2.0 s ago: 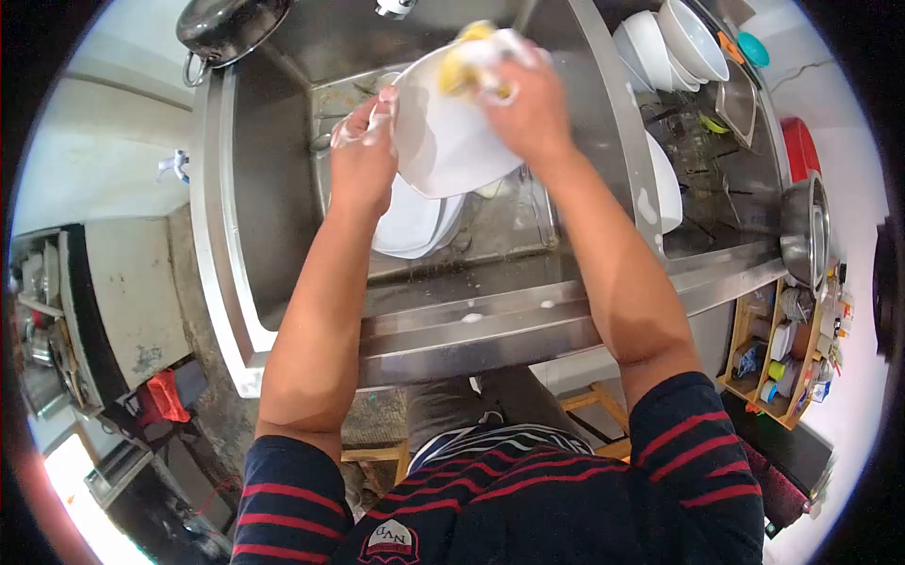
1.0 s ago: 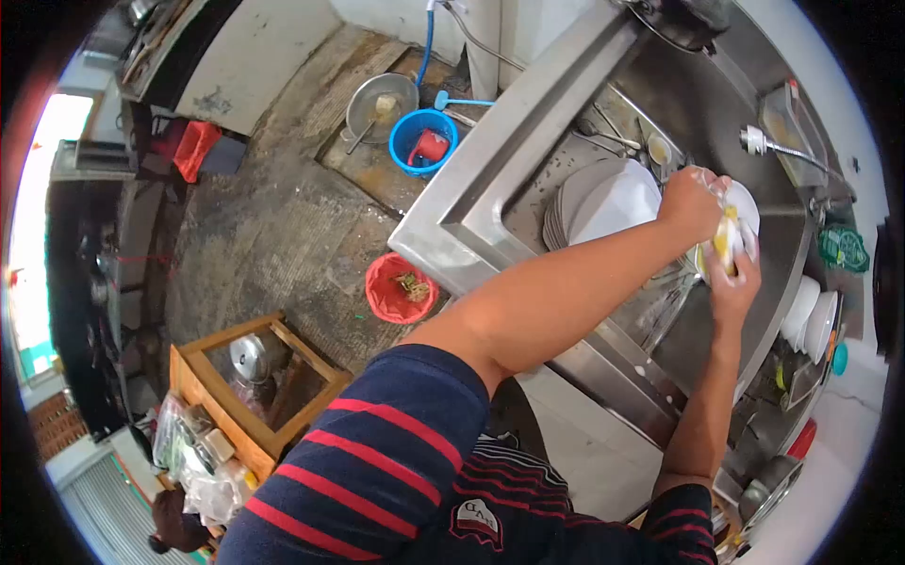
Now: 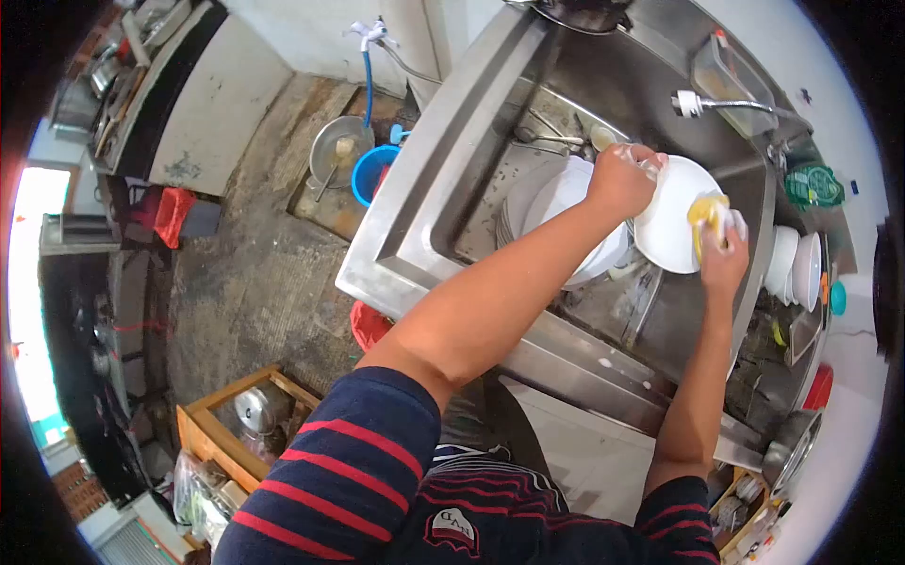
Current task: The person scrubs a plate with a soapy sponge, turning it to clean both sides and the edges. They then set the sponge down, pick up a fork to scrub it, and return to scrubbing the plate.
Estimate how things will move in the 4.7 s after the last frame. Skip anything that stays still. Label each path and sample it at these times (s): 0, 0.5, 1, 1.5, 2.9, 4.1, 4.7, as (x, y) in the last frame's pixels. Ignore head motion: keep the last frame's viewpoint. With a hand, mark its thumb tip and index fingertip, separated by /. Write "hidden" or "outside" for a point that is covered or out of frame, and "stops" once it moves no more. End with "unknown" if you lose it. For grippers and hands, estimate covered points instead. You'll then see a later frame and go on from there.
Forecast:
white rounded rectangular plate: (676, 212) (683, 203) (676, 233) (677, 221) (678, 236) (666, 231) (660, 180)
yellow soapy sponge: (707, 220) (665, 212) (704, 210) (714, 210) (704, 203) (705, 210) (659, 220)
left hand: (665, 155)/(652, 163) (654, 153)/(643, 157) (668, 175)/(655, 177) (668, 164)/(656, 169) (683, 185)/(667, 186) (665, 183)/(661, 176) (623, 141)/(610, 131)
right hand: (700, 228)/(711, 211) (654, 224)/(666, 202) (700, 215)/(709, 209) (706, 220)/(720, 212) (703, 210)/(719, 200) (703, 217)/(717, 198) (667, 231)/(685, 207)

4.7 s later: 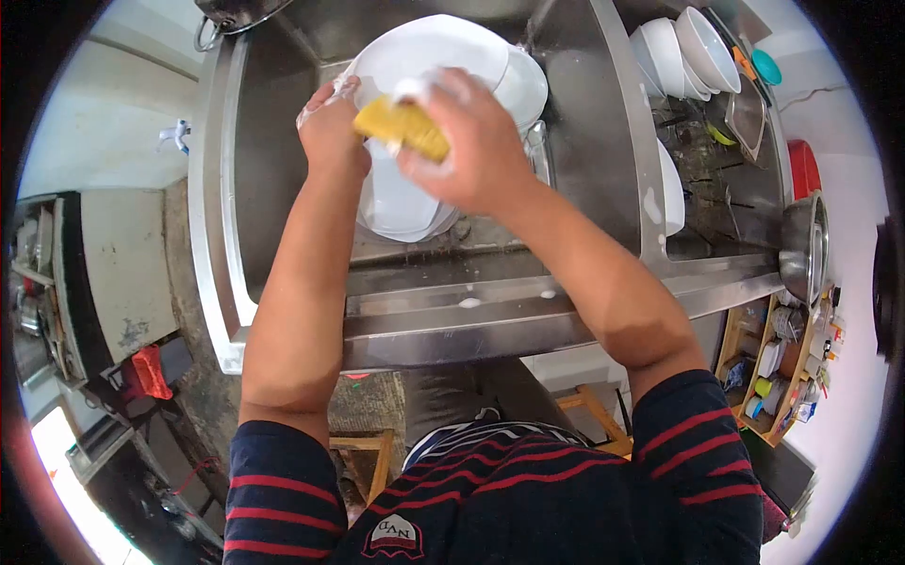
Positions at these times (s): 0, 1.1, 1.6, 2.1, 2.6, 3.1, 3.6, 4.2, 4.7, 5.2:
white rounded rectangular plate: (427, 73) (462, 161) (491, 140) (475, 166) (440, 111) (393, 170) (383, 169) (350, 142) (380, 147) (376, 138)
yellow soapy sponge: (402, 127) (481, 71) (511, 38) (457, 84) (528, 43) (433, 68) (425, 68) (352, 193) (466, 64) (319, 234)
left hand: (350, 76)/(341, 75) (414, 93)/(406, 89) (472, 132)/(460, 126) (461, 137)/(462, 114) (385, 65)/(378, 71) (416, 97)/(456, 90) (390, 115)/(454, 113) (365, 112)/(422, 88) (351, 116)/(434, 106) (361, 119)/(425, 104)
right hand: (420, 130)/(425, 87) (480, 97)/(488, 53) (503, 49)/(530, 18) (455, 105)/(458, 56) (542, 37)/(519, 16) (424, 91)/(441, 28) (416, 114)/(420, 55) (381, 206)/(358, 151) (457, 76)/(476, 34) (356, 269)/(311, 243)

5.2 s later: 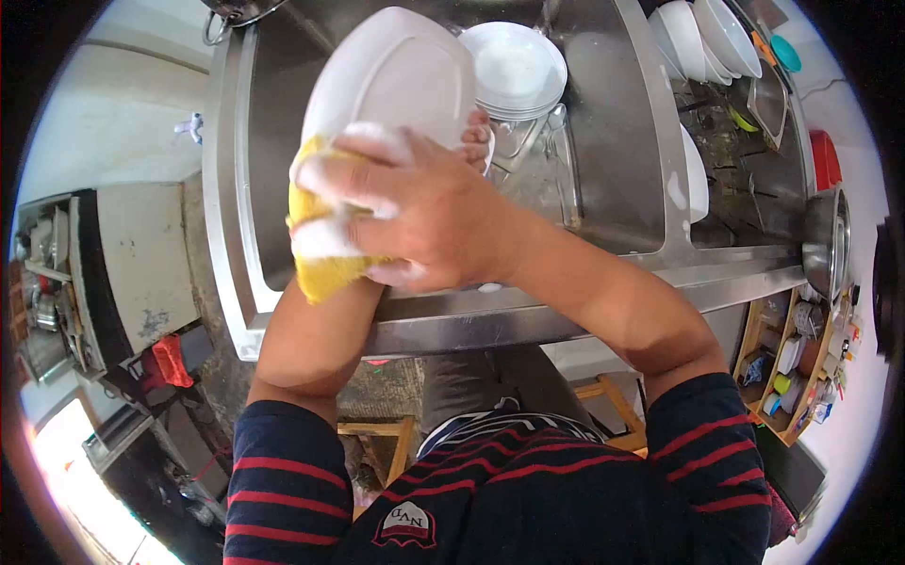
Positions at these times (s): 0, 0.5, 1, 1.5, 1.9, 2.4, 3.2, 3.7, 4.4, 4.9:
white rounded rectangular plate: (389, 120) (316, 150) (386, 107) (468, 120) (476, 89) (477, 121) (473, 126) (470, 124) (447, 56) (442, 56)
yellow soapy sponge: (332, 219) (427, 118) (487, 61) (544, 41) (560, 27) (456, 61) (457, 59) (461, 54) (529, 42) (525, 38)
left hand: (372, 101)/(439, 85) (327, 94)/(350, 78) (309, 50)/(384, 18) (379, 41)/(449, 56) (427, 86)/(432, 65) (462, 111)/(457, 78) (464, 112)/(463, 86) (459, 112)/(454, 89) (395, 64)/(392, 44) (397, 64)/(395, 52)
right hand: (371, 254)/(323, 228) (426, 99)/(413, 91) (471, 65)/(485, 38) (529, 47)/(554, 28) (551, 32)/(578, 15) (467, 79)/(469, 38) (471, 75)/(473, 35) (471, 73)/(476, 34) (520, 46)/(539, 28) (512, 44)/(524, 19)

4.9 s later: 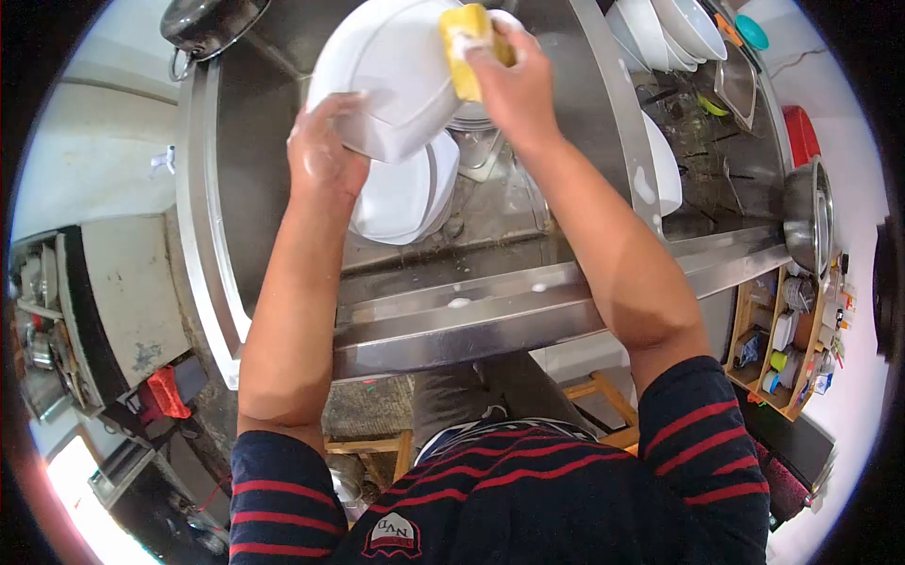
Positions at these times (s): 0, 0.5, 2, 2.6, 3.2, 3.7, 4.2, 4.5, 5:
white rounded rectangular plate: (392, 76) (420, 82) (455, 99) (429, 119) (371, 156) (383, 161) (399, 196) stops
yellow soapy sponge: (472, 49) (481, 42) (515, 34) (486, 49) (476, 52) (469, 56) (601, 3) (729, 87) (736, 103)
left hand: (348, 90)/(346, 77) (363, 82)/(378, 76) (423, 123)/(424, 114) (403, 137)/(402, 126) (397, 183)/(382, 181) (407, 168)/(390, 171) (534, 83)/(531, 74) (670, 109)/(675, 99) (652, 133)/(658, 131)
right hand: (458, 57)/(470, 29) (486, 41)/(494, 14) (512, 25)/(519, 16) (484, 52)/(495, 33) (483, 50)/(497, 36) (471, 52)/(485, 36) (616, 1)/outside (737, 78)/(735, 70) (747, 96)/(739, 89)

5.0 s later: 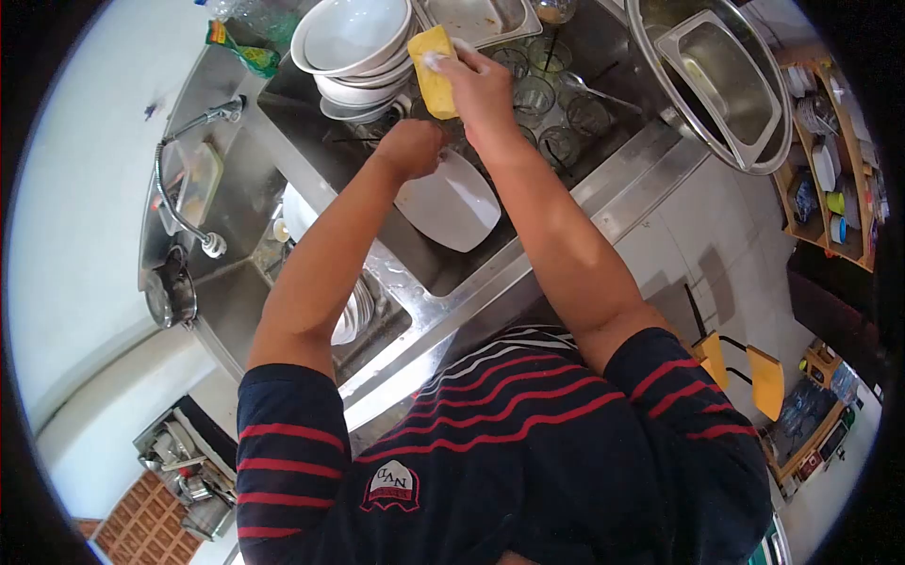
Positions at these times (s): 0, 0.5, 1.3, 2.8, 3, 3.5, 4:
yellow soapy sponge: (436, 71) (436, 70) (497, 37) (198, 176) (161, 146) (241, 104) (243, 107)
white rounded rectangular plate: (448, 198) (450, 207) (345, 163) (243, 325) (236, 330) (228, 338) (217, 334)
left hand: (433, 155)/(443, 141) (439, 168)/(447, 147) (311, 204)/(301, 191) (252, 333)/(246, 326) (246, 337)/(242, 329) (240, 343)/(237, 332) (237, 344)/(232, 333)
right hand: (430, 55)/(436, 40) (428, 55)/(432, 42) (464, 30)/(474, 19) (155, 284)/(150, 257) (138, 238)/(133, 208) (195, 171)/(193, 155) (172, 177)/(172, 164)

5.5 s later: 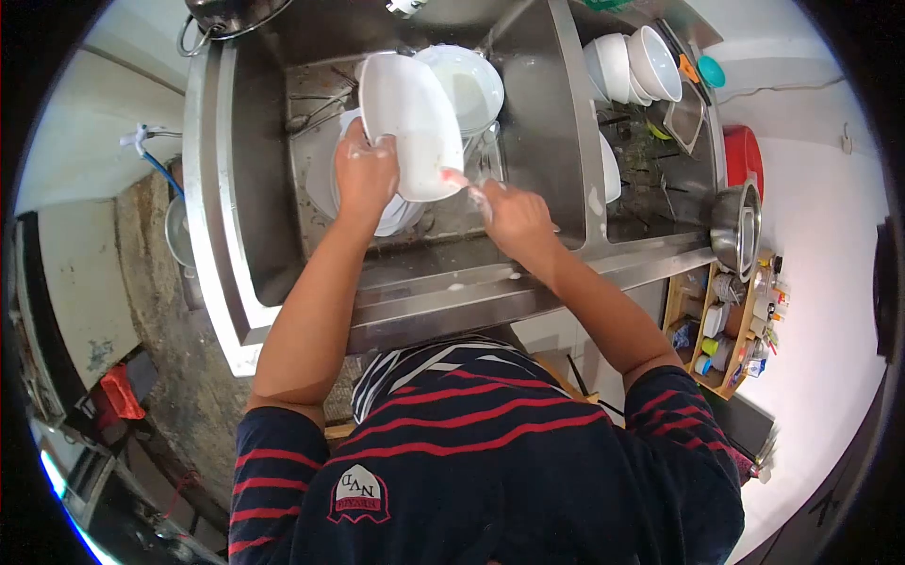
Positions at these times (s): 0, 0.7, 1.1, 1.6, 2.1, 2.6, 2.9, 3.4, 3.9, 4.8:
white rounded rectangular plate: (412, 127) (399, 119) (388, 120) (405, 132) (428, 143) (445, 170) (436, 155) (407, 127) (379, 111) (386, 109)
pink toothbrush-style scrubber: (472, 191) (486, 165) (486, 158) (471, 167) (444, 164) (473, 157) (497, 175) (527, 167) outside outside
left hand: (387, 133)/(378, 120) (370, 129)/(361, 115) (361, 124)/(356, 114) (374, 129)/(376, 121) (391, 125)/(389, 120) (411, 138)/(416, 140) (407, 142)/(408, 142) (374, 122)/(371, 115) (342, 119)/(347, 112) (357, 116)/(356, 109)
right hand: (489, 194)/(494, 188) (480, 165)/(488, 166) (485, 159)/(483, 158) (482, 173)/(477, 165) (457, 172)/(455, 167) (484, 165)/(483, 164) (504, 187)/(501, 180) (525, 190)/(523, 180) outside outside

